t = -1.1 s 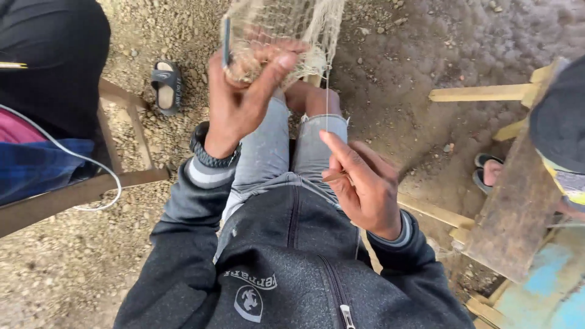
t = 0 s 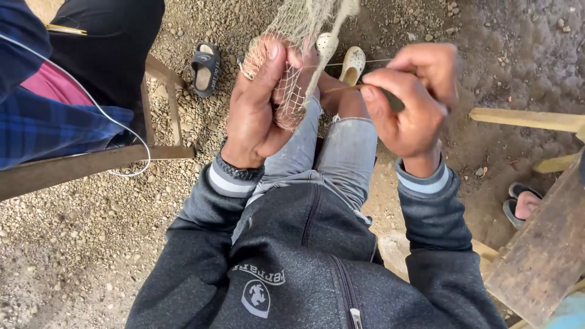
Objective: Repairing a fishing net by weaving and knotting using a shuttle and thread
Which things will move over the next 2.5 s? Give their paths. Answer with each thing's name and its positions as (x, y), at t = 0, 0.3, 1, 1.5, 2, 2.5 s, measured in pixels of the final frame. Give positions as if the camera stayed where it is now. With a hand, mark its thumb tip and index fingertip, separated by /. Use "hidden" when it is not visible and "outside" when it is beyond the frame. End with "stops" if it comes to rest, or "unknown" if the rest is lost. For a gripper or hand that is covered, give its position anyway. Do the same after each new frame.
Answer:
beige fishing net: (294, 46) (294, 46) (263, 32) (298, 59) (258, 44) (279, 49)
netting shuttle with thread: (352, 88) (328, 86) (329, 110) (488, 89) (412, 138) (326, 193)
left hand: (277, 50)/(296, 62) (281, 52)/(296, 65) (266, 46)/(269, 76) (301, 90)/(292, 126) (245, 77)/(245, 58) (309, 86)/(304, 74)
right hand: (368, 83)/(369, 76) (336, 82)/(333, 77) (338, 136)/(347, 141) (577, 113)/(557, 104) (421, 130)/(406, 119) (361, 206)/(316, 168)

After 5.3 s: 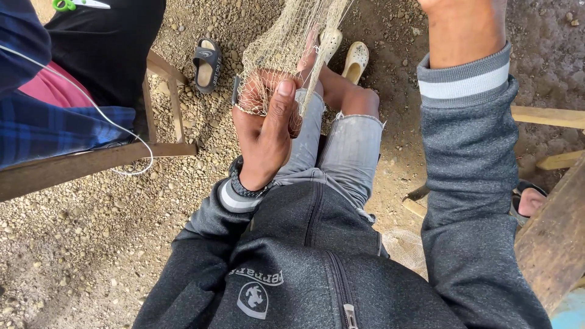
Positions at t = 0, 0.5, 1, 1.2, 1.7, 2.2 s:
beige fishing net: (283, 57) (287, 57) (282, 59) (284, 58) (294, 56) (272, 45)
netting shuttle with thread: hidden hidden (486, 30) (481, 75) (419, 103) hidden
left hand: (284, 90)/(293, 91) (296, 87)/(303, 88) (276, 88)/(289, 86) (278, 86)/(289, 90) (296, 89)/(292, 94) (276, 77)/(272, 79)

